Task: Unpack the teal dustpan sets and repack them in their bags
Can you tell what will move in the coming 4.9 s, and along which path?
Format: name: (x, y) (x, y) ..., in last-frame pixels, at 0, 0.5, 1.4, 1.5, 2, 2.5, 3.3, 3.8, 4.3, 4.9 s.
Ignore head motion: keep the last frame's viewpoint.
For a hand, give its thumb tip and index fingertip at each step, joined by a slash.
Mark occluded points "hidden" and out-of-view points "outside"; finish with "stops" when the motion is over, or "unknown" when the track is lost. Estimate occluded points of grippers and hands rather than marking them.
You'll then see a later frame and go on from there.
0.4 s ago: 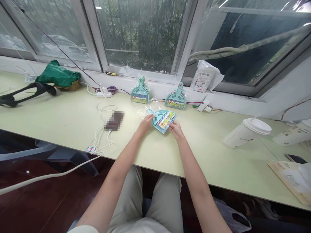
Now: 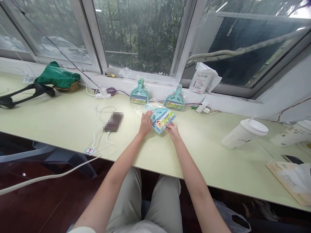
teal dustpan and brush set: (161, 118) (161, 115) (163, 113) (162, 113) (163, 114) (170, 113) (154, 115) (154, 116) (155, 121) (155, 120)
clear plastic bag: (154, 111) (158, 111) (162, 112) (161, 111) (163, 113) (170, 113) (154, 115) (154, 117) (155, 121) (155, 120)
left hand: (150, 119)/(152, 113) (156, 117)/(157, 115) (159, 119)/(156, 116) (157, 118)/(155, 116) (155, 119)/(155, 117) (164, 124)/(165, 120) (150, 119)/(148, 115) (149, 120)/(148, 116) (149, 121)/(151, 120) (148, 121)/(150, 120)
right hand: (165, 124)/(166, 121) (164, 122)/(166, 119) (164, 122)/(167, 119) (166, 121)/(167, 119) (169, 120)/(170, 119) (174, 120)/(176, 119) (162, 128)/(159, 125) (167, 126)/(162, 122) (165, 126)/(164, 120) (166, 125)/(163, 125)

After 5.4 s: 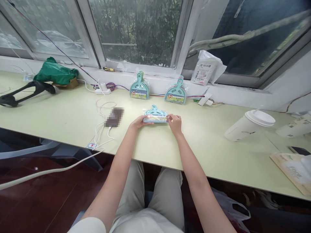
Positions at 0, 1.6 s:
teal dustpan and brush set: (155, 115) (161, 109)
clear plastic bag: (155, 115) (161, 109)
right hand: (167, 117)/(166, 118) (171, 115)/(175, 107)

